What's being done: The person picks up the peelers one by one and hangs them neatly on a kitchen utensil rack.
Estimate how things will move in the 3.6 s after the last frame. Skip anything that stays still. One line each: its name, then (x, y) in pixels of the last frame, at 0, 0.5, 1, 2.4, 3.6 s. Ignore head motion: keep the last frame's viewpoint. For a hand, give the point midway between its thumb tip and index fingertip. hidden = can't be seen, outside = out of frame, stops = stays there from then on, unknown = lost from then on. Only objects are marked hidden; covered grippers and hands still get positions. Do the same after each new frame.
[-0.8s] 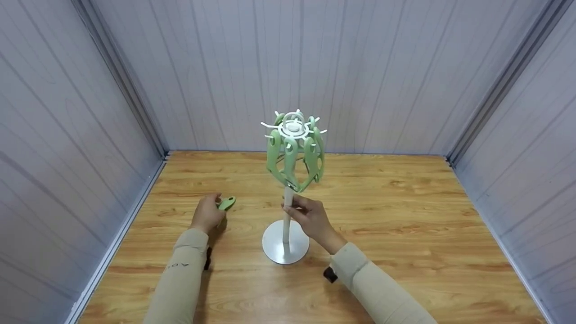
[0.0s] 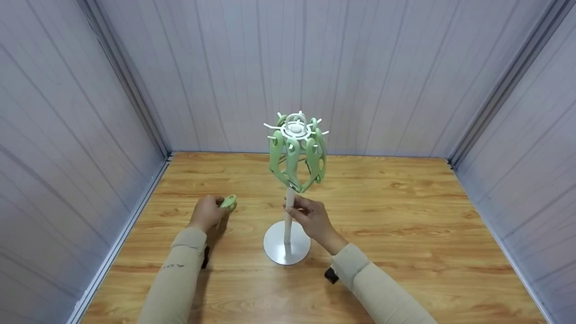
light green peeler: (228, 202) (230, 191) (232, 184) (242, 160) (245, 139)
left hand: (224, 202) (227, 192) (230, 185) (241, 160) (245, 138)

